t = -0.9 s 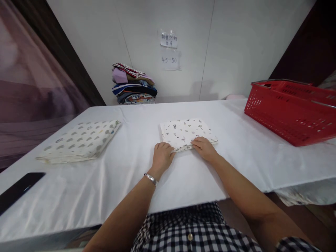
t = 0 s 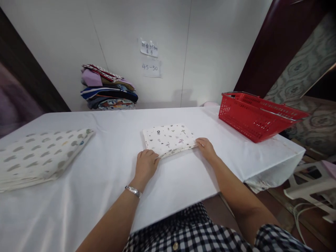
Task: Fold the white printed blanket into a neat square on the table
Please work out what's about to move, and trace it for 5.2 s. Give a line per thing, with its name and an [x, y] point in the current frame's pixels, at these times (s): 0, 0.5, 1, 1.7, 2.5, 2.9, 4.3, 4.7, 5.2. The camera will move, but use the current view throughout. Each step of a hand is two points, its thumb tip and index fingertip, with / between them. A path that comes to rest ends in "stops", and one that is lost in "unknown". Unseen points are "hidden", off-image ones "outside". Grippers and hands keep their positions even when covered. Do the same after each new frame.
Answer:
right hand: [198, 143]/[195, 141] [197, 143]/[193, 143] [198, 142]/[194, 142] [194, 144]/[189, 144] [196, 146]/[193, 144] [198, 147]/[194, 143] [199, 146]/[197, 143] [170, 155]/[168, 146] [156, 158]/[152, 149]

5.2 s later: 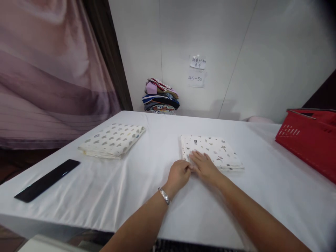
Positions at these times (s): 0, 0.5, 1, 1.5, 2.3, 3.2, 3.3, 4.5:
left hand: [189, 169]/[192, 171] [176, 147]/[178, 142] [182, 140]/[185, 135] [181, 139]/[184, 137] [184, 135]/[181, 139] [182, 138]/[181, 139] [182, 137]/[181, 138] [184, 150]/[181, 144]
right hand: [191, 167]/[188, 156] [190, 172]/[185, 162] stops

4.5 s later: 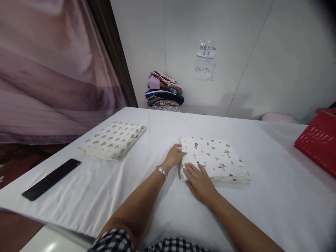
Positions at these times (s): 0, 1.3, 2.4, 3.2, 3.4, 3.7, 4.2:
left hand: [184, 154]/[181, 146] [180, 138]/[185, 136] [194, 170]/[197, 160] [196, 180]/[199, 168] [193, 179]/[199, 170] [186, 173]/[196, 168] [191, 177]/[196, 167]
right hand: [189, 181]/[182, 170] [184, 185]/[178, 172] [189, 184]/[187, 173] [245, 170]/[242, 168] [242, 167]/[241, 167] [239, 172]/[241, 170] [246, 182]/[247, 167]

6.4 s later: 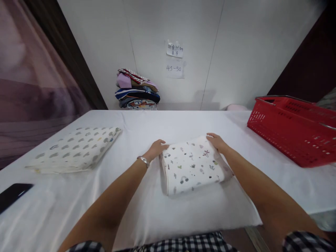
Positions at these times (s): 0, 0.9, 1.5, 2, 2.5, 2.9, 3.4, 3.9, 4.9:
white blanket with small colorful prints: [193, 165] [195, 160] [195, 158] [194, 157] [194, 157] [194, 156] [194, 157] [194, 157] [190, 161]
left hand: [168, 145]/[166, 144] [168, 152]/[162, 149] [168, 153]/[163, 151] [166, 150]/[164, 147] [163, 146]/[160, 144] [162, 145]/[162, 147] [179, 157]/[173, 146] stops
right hand: [207, 136]/[207, 135] [207, 141]/[208, 135] [206, 142]/[206, 137] [206, 142]/[206, 137] [205, 142]/[206, 136] [205, 142]/[205, 136] [206, 142]/[206, 136] [191, 154]/[190, 145] [200, 141]/[201, 140]

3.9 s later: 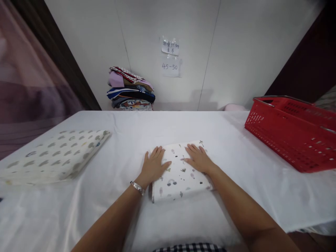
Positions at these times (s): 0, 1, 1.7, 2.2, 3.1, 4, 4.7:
white blanket with small colorful prints: [181, 170] [181, 171] [175, 177] [171, 127] [174, 172] [176, 166] [177, 165]
left hand: [170, 162]/[166, 150] [169, 162]/[165, 150] [160, 158]/[165, 145] [142, 119]/[143, 114] [157, 187]/[158, 180] [169, 178]/[170, 175] [169, 181]/[169, 180]
right hand: [184, 160]/[184, 149] [194, 145]/[196, 143] [201, 149]/[196, 123] [224, 119]/[230, 89] [212, 174]/[202, 168] [193, 174]/[189, 170] [194, 175]/[190, 172]

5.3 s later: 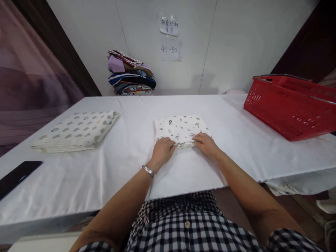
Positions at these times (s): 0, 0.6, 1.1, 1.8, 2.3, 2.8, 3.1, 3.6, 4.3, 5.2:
left hand: [176, 145]/[176, 145] [175, 144]/[175, 147] [175, 148]/[176, 146] [174, 146]/[174, 149] [175, 146]/[171, 151] [177, 143]/[176, 137] [175, 145]/[175, 139] [167, 147]/[171, 139] [166, 141]/[169, 133] [158, 132]/[157, 131]
right hand: [195, 142]/[191, 140] [197, 143]/[192, 142] [198, 146]/[192, 142] [207, 142]/[202, 140] [190, 143]/[186, 138] [187, 149]/[184, 139] [174, 149]/[170, 138] [181, 156]/[176, 144] unknown

